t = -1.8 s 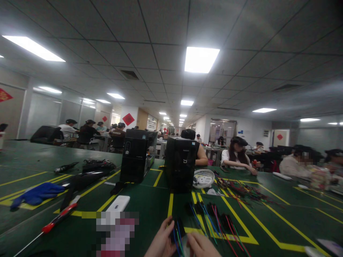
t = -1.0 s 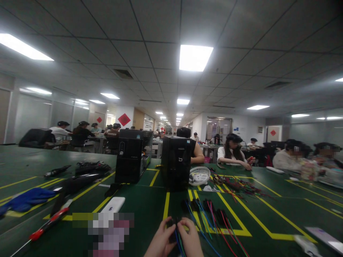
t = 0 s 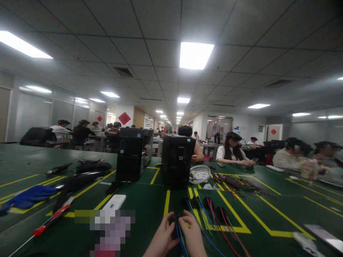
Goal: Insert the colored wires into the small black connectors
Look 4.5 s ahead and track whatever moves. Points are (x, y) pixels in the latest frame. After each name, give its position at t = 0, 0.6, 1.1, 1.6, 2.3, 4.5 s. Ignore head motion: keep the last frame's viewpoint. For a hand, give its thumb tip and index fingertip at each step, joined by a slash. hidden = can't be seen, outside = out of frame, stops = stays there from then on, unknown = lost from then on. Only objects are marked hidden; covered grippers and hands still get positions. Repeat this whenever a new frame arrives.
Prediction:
black connector block with wires: (176, 220) (175, 222) (175, 223) (176, 224) (177, 227) (174, 230)
left hand: (175, 220)/(175, 213) (177, 221)/(177, 216) (177, 221)/(175, 216) (179, 223)/(178, 218) (180, 225)/(180, 221) (173, 223)/(175, 225)
right hand: (181, 218)/(179, 221) (182, 220)/(179, 222) (182, 221)/(179, 223) (183, 221)/(185, 228) (186, 226)/(184, 235) (180, 227)/(177, 233)

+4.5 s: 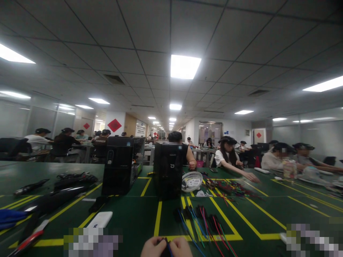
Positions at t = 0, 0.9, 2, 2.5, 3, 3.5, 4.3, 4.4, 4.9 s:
black connector block with wires: (166, 246) (165, 245) (168, 250) (171, 247) (170, 247) (160, 249) (150, 242) (154, 243) (161, 251)
right hand: (172, 242)/(169, 250) (171, 240)/(173, 244) (176, 245)/(173, 246) (178, 252)/(177, 252) (178, 250)/(177, 250) (182, 246)/(180, 247) (172, 250)/(168, 237) (170, 244)/(167, 241) (170, 256)/(166, 256)

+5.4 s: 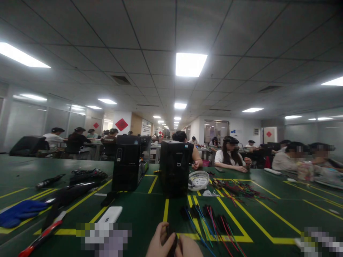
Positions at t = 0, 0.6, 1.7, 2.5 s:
black connector block with wires: (170, 241) (172, 239) (155, 231) (170, 242)
left hand: (174, 233)/(172, 226) (173, 226)/(171, 228) (155, 220)/(160, 219) (170, 224)/(175, 228)

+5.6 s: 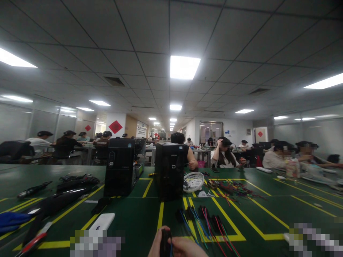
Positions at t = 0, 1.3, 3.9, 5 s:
black connector block with wires: (166, 242) (164, 241) (144, 255) hidden
black connector block with wires: (180, 215) (180, 215) (180, 215) (183, 234)
left hand: (162, 227)/(169, 230) (161, 232)/(166, 227) (135, 250)/(141, 247) unknown
right hand: (172, 240)/(170, 244) (167, 238)/(169, 241) (178, 246)/(172, 243) (204, 254)/outside

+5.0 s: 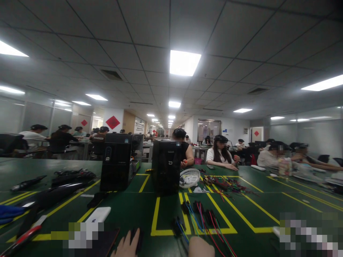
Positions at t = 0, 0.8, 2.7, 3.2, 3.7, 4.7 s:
black connector block with wires: (177, 227) (170, 233) (163, 247) (161, 245) (159, 242) (162, 247)
right hand: (197, 245)/(189, 249) (181, 231)/(177, 227) (174, 237)/(169, 244) (183, 215)/(181, 224) unknown

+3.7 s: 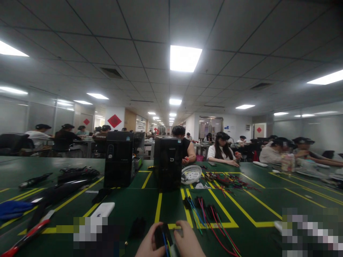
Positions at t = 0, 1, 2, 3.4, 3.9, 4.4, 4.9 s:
left hand: (169, 247)/(165, 226) (168, 249)/(168, 228) (164, 240)/(161, 222) (167, 242)/(163, 224) (168, 237)/(163, 225) stops

